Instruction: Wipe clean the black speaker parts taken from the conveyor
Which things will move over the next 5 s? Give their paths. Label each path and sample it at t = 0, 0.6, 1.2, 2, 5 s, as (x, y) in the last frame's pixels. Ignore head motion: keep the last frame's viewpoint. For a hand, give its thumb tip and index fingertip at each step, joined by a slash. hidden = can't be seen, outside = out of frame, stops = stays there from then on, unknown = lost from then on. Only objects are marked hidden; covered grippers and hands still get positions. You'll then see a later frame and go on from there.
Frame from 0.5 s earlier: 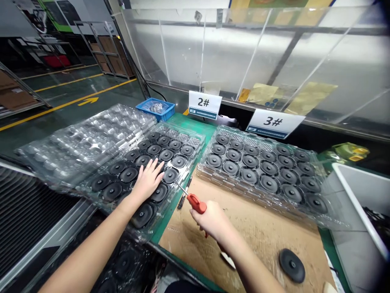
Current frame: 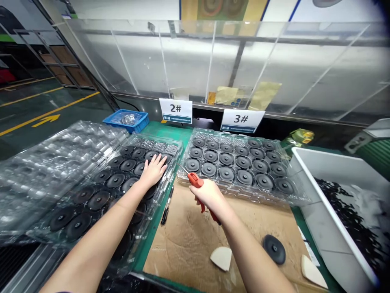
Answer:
red air blow gun with metal nozzle: (195, 181) (179, 236) (161, 268) (152, 277) outside
left hand: (167, 168)/(166, 158) (138, 203)/(142, 188) (114, 235)/(116, 214) (93, 244)/(92, 226) unknown
right hand: (191, 188)/(193, 193) (179, 244)/(182, 249) outside outside outside

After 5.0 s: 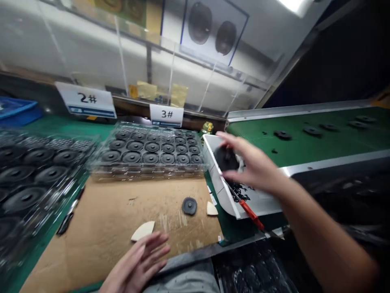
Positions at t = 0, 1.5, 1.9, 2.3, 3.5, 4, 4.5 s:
black oval speaker part: (226, 159) (147, 281) (153, 266) (143, 276) (184, 241) (200, 234) (200, 234)
right hand: (221, 172)/(219, 135) outside/(158, 248) outside/(166, 241) outside/(160, 248) (181, 252)/(187, 228) outside outside

